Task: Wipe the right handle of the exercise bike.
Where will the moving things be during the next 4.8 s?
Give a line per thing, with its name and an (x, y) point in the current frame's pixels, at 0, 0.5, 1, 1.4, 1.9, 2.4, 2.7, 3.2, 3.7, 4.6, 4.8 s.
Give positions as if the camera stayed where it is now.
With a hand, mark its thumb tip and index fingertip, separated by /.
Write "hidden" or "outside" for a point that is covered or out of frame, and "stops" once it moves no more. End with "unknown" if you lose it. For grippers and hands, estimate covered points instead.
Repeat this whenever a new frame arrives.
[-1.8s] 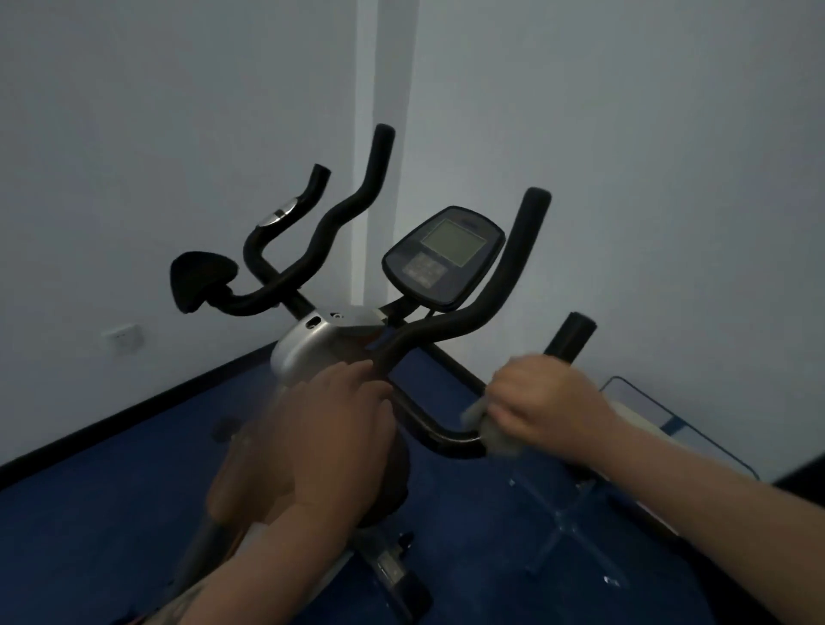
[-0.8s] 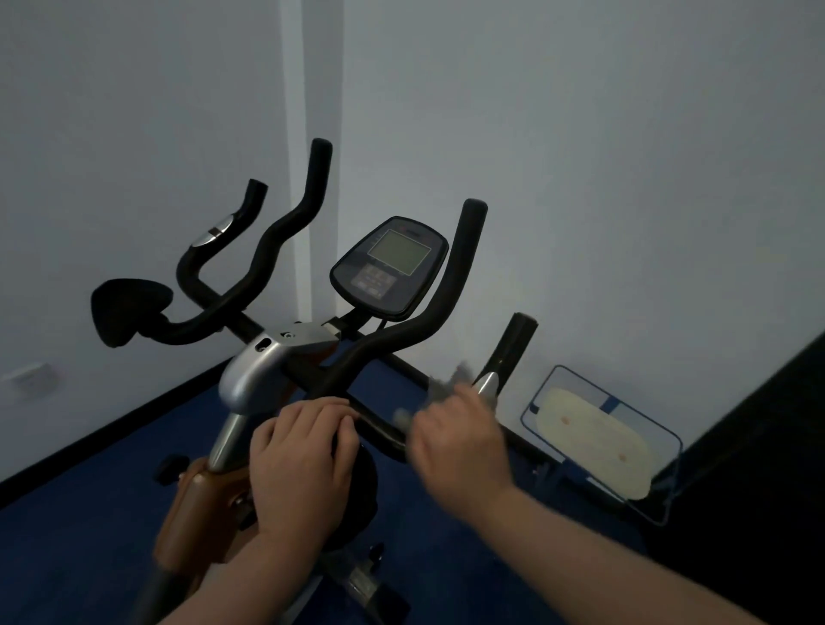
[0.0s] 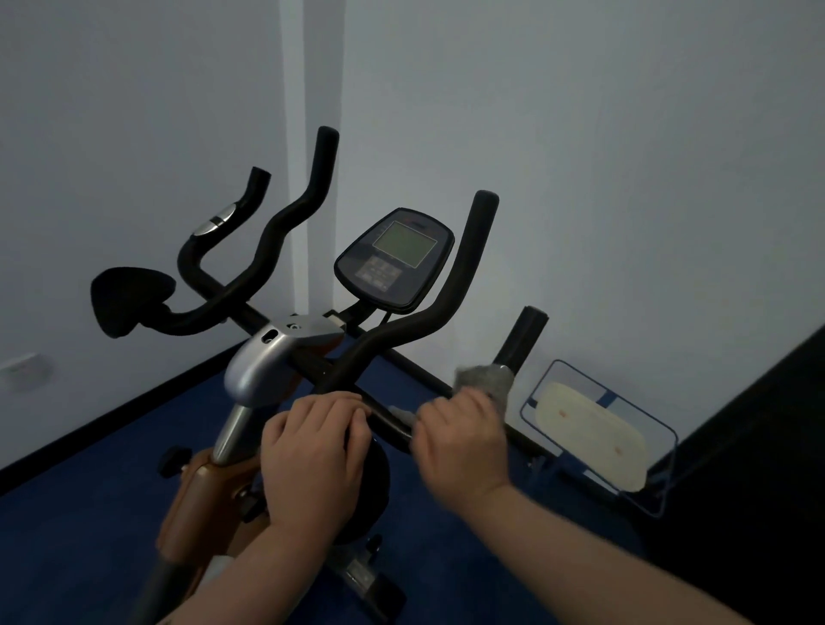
gray cleaning cloth: (476, 388) (472, 388) (464, 414) (463, 397) (338, 435) (349, 461) (337, 458) (338, 448) (345, 444) (349, 462) (347, 470)
left hand: (354, 413)/(360, 413) (353, 412)/(361, 413) (352, 409)/(358, 413) (307, 403)/(327, 399) (274, 431)/(292, 410) (289, 402)/(311, 390) (281, 403)/(307, 403) (286, 404)/(308, 402) (283, 405)/(304, 404) stops
right hand: (427, 413)/(431, 427) (420, 423)/(429, 434) (467, 380)/(472, 385) (423, 409)/(423, 433) (351, 443)/(345, 451) (347, 424)/(363, 432) (335, 423)/(339, 441) (342, 421)/(355, 418) (351, 408)/(357, 415) (346, 448)/(346, 445) (320, 434)/(323, 437)

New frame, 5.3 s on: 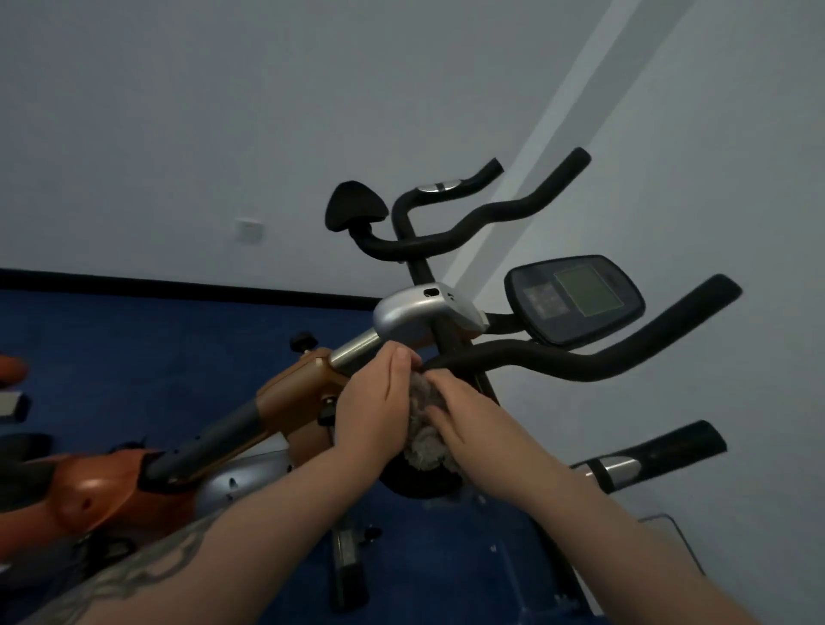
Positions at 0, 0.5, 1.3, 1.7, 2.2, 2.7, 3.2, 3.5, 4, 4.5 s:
gray cleaning cloth: (425, 428) (421, 427) (412, 424) (431, 439) (429, 442) (416, 472) (418, 469) (437, 436) (551, 370) (414, 417)
left hand: (398, 349)/(421, 368) (385, 364)/(405, 371) (426, 370)/(449, 365) (422, 377)/(448, 374) (420, 379)/(448, 380) (421, 377)/(449, 375) (400, 365)/(423, 358) (395, 362)/(418, 356) (395, 360)/(421, 356) (397, 359)/(420, 365)
right hand: (421, 403)/(411, 393) (418, 399)/(425, 399) (419, 414)/(441, 372) (447, 429)/(478, 422) (419, 439)/(481, 430) (436, 416)/(452, 417) (427, 391)/(413, 379) (479, 369)/(466, 355) (573, 277)/(556, 280) (426, 384)/(449, 397)

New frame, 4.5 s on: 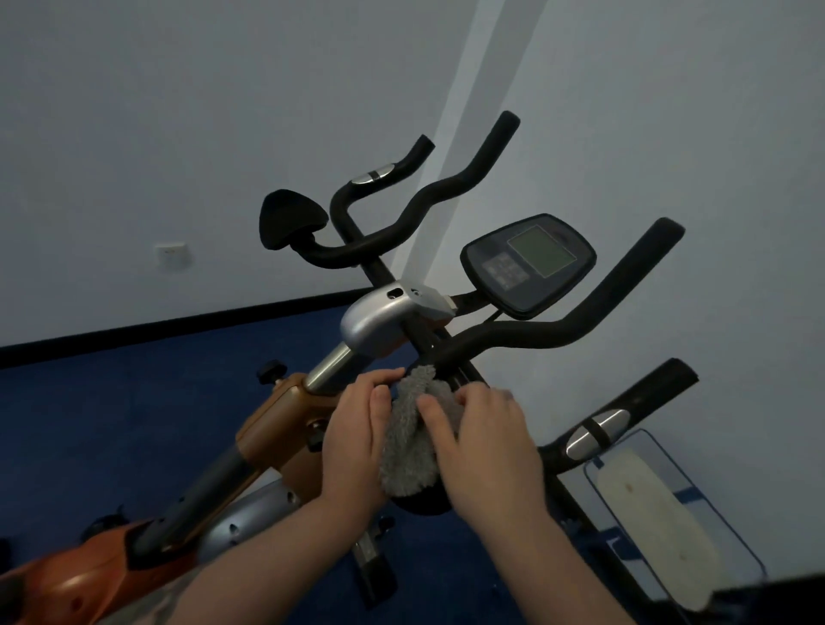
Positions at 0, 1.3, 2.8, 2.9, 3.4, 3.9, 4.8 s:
gray cleaning cloth: (414, 433) (426, 453) (415, 444) (417, 443) (434, 451) (441, 440) (435, 443)
left hand: (381, 379)/(405, 377) (403, 364)/(429, 366) (384, 378)/(408, 377) (384, 380)/(407, 375) (383, 379)/(410, 373) (397, 414)/(417, 376) (393, 417)/(420, 386)
right hand: (419, 399)/(442, 400) (426, 394)/(433, 407) (393, 401)/(385, 405) (407, 405)/(397, 402) (447, 427)/(445, 409) (446, 453)/(490, 415) (430, 451)/(464, 407)

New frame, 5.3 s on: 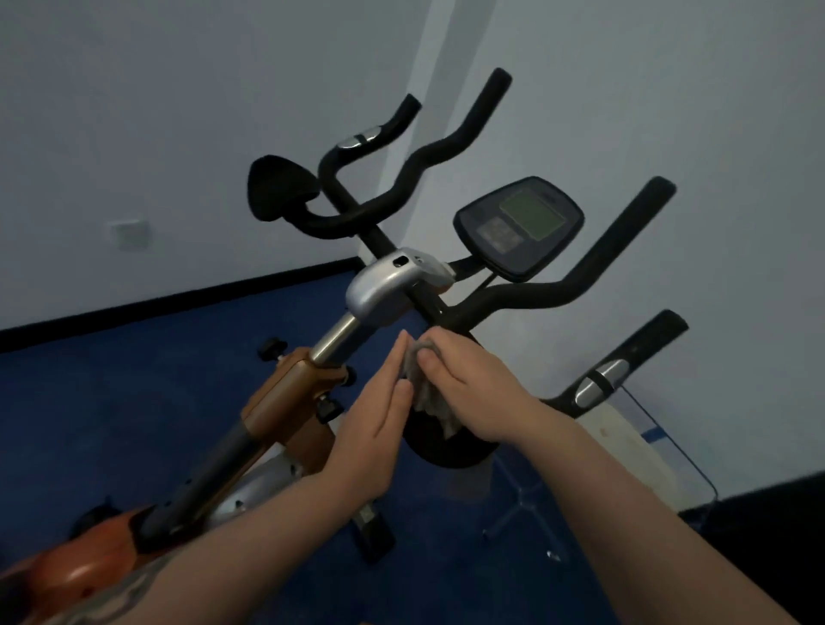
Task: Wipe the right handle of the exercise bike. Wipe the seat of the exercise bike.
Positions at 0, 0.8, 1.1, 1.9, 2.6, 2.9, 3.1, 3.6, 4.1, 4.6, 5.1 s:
gray cleaning cloth: (432, 394) (441, 399) (437, 397) (448, 413) (444, 423) (461, 416) (474, 418) (486, 598) outside outside outside
left hand: (412, 381)/(408, 335) (419, 378)/(412, 342) (425, 376)/(413, 335) (422, 374)/(439, 341) (413, 379)/(442, 352) (412, 382)/(435, 355) (409, 386)/(438, 360) (474, 580)/(486, 513) outside outside outside
right hand: (417, 351)/(413, 365) (430, 375)/(417, 365) (438, 362)/(430, 354) (463, 409)/(497, 368) (465, 399)/(502, 373) (485, 370)/(483, 389) (525, 386)/(496, 398) (508, 542)/(512, 552) outside outside outside

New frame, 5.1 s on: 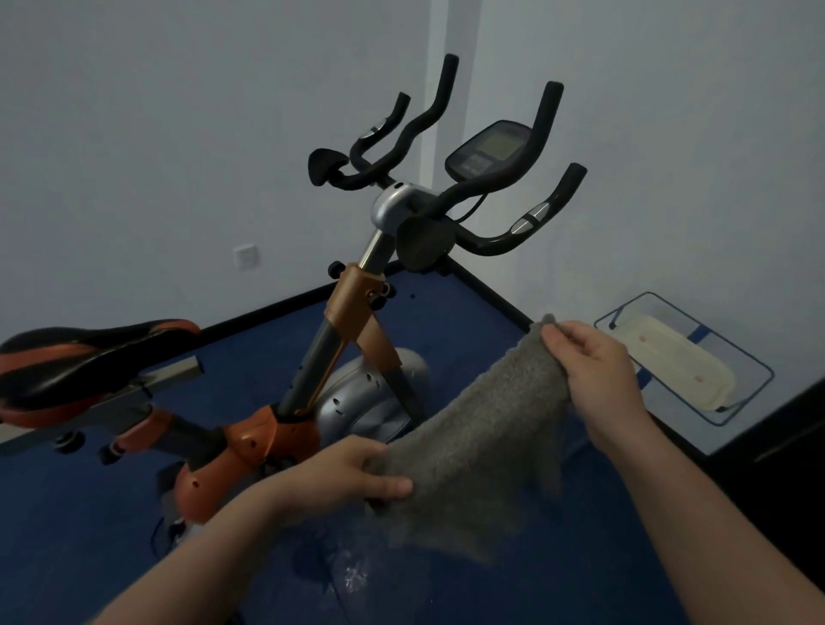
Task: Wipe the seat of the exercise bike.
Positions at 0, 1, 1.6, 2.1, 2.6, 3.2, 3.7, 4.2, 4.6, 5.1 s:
gray cleaning cloth: (480, 457) (425, 410) (413, 402) (436, 447) (334, 451) (138, 434) (8, 359) (44, 365) (65, 339) (77, 347)
left hand: (416, 483)/(413, 484) (453, 357)/(472, 363) (425, 301)/(432, 308) (420, 422)/(432, 418) (332, 445)/(334, 435) (76, 426)/(77, 411) outside outside (17, 336)/(31, 325) outside/(29, 324)
right hand: (543, 324)/(529, 333) (480, 385)/(476, 376) (439, 444)/(434, 416) (432, 409)/(427, 399) (341, 434)/(344, 425) (136, 397)/(145, 397) outside (23, 370)/(19, 358) (53, 333)/(85, 311) (65, 344)/(101, 322)

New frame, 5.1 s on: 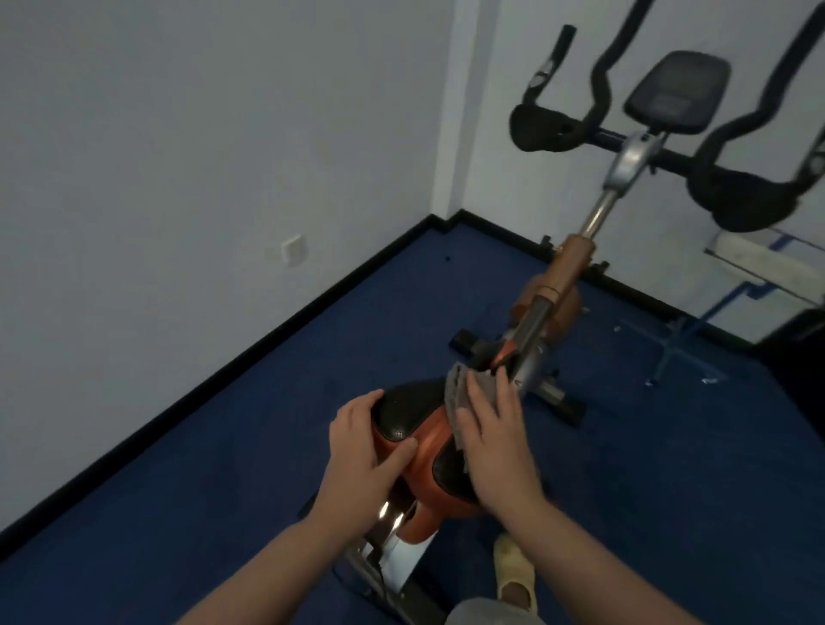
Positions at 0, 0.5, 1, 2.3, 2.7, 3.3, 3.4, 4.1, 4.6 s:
gray cleaning cloth: (469, 401) (465, 431) (477, 394) (462, 426) (477, 393) (464, 421) (476, 394) (470, 390) (484, 358)
left hand: (417, 444)/(389, 390) (414, 431)/(387, 378) (414, 429)/(389, 378) (412, 431)/(387, 381) (410, 429)/(386, 381) (411, 429)/(386, 381) (411, 429)/(386, 381) (408, 429)/(365, 376) (430, 424)/(359, 399)
right hand: (463, 401)/(468, 363) (448, 443)/(477, 398) (466, 397)/(498, 366) (444, 439)/(473, 397) (462, 402)/(497, 371) (447, 432)/(474, 388) (465, 402)/(494, 369) (460, 401)/(468, 363) (446, 369)/(422, 359)

